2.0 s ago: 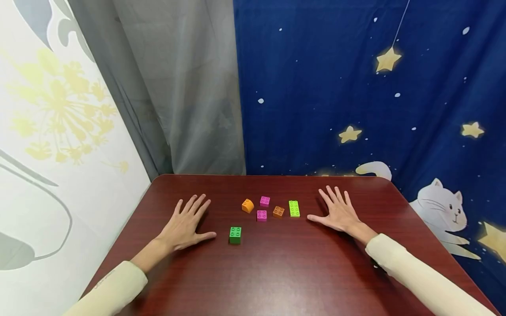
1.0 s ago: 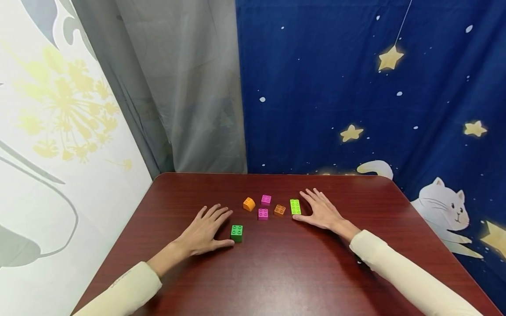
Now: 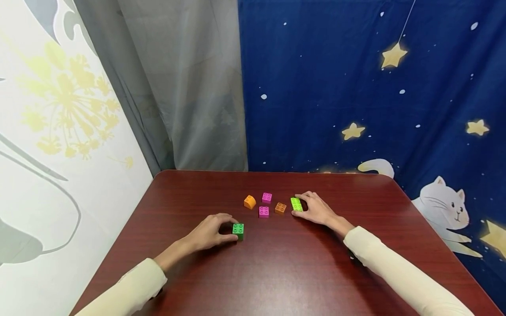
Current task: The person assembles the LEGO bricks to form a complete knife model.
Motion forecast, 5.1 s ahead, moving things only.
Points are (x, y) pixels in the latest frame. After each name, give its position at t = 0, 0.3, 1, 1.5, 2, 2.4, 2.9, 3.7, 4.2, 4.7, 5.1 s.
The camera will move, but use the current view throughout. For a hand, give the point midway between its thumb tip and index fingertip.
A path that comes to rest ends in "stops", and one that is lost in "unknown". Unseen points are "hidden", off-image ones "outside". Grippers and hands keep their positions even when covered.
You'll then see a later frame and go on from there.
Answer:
long lime green LEGO plate: (296, 205) (299, 203) (302, 204) (294, 202) (275, 211) (265, 216) (251, 221) (242, 223) stops
right hand: (290, 204) (294, 203) (295, 205) (286, 204) (268, 213) (257, 218) (244, 224) (234, 225) (233, 227) (234, 227) (248, 219)

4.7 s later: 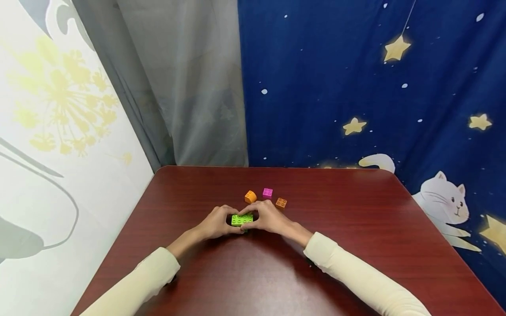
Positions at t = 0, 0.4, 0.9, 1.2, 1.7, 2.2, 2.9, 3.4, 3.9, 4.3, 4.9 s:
brown-orange square LEGO plate: (281, 203) (281, 203) (281, 203) (281, 203) (282, 202) (281, 203) (263, 206) (248, 213) (242, 216) stops
right hand: (235, 222) (249, 214) (271, 200) (274, 202) (274, 204) (273, 204) (255, 208) (241, 215) (235, 218) stops

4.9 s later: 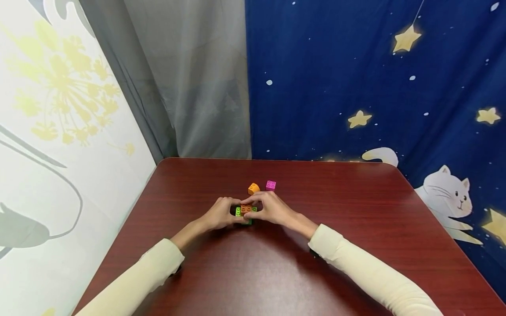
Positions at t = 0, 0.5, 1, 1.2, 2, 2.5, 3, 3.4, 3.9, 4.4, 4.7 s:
long lime green LEGO plate: (240, 212) (240, 211) (252, 209) stops
right hand: (238, 211) (239, 211) (242, 206) (242, 206) (240, 210) (243, 207) (257, 199) stops

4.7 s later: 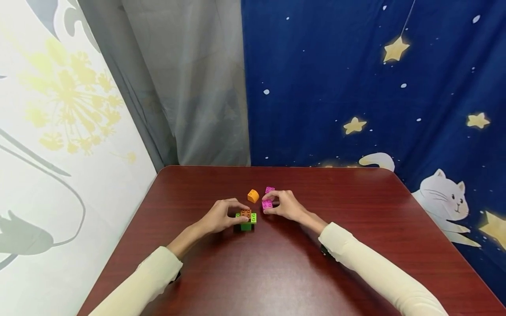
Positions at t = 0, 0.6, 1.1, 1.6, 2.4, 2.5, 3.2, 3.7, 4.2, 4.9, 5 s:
long lime green LEGO plate: (252, 218) (252, 218) (252, 220) (252, 222) (252, 222) (252, 222) (252, 222) (252, 222) (238, 216) stops
magenta square LEGO brick: (267, 205) (262, 205) (254, 205) (247, 209) stops
right hand: (259, 207) (253, 207) (246, 208) (239, 212) stops

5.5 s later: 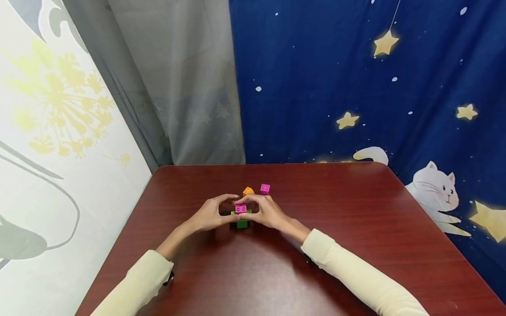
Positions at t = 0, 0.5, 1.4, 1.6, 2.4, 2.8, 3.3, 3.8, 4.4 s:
long lime green LEGO plate: (234, 213) (242, 219) (248, 214) stops
magenta square LEGO brick: (265, 188) (265, 188) (265, 188) (265, 188) (265, 188) (265, 188) (266, 190) (265, 196) (258, 196)
right hand: (233, 211) (237, 207) (240, 212) (246, 209) (261, 190) (260, 189) (258, 192) (257, 196) (251, 197)

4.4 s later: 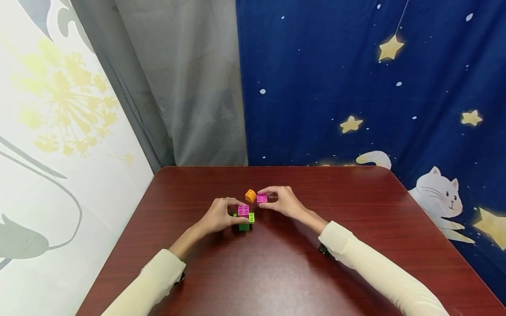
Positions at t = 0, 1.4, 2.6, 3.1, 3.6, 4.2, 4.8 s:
magenta square LEGO brick: (262, 199) (246, 205) (243, 207) (243, 207) (244, 206) (243, 207) (239, 206)
right hand: (254, 200) (238, 206) (235, 209) (237, 205) (237, 209) (249, 203) (249, 196)

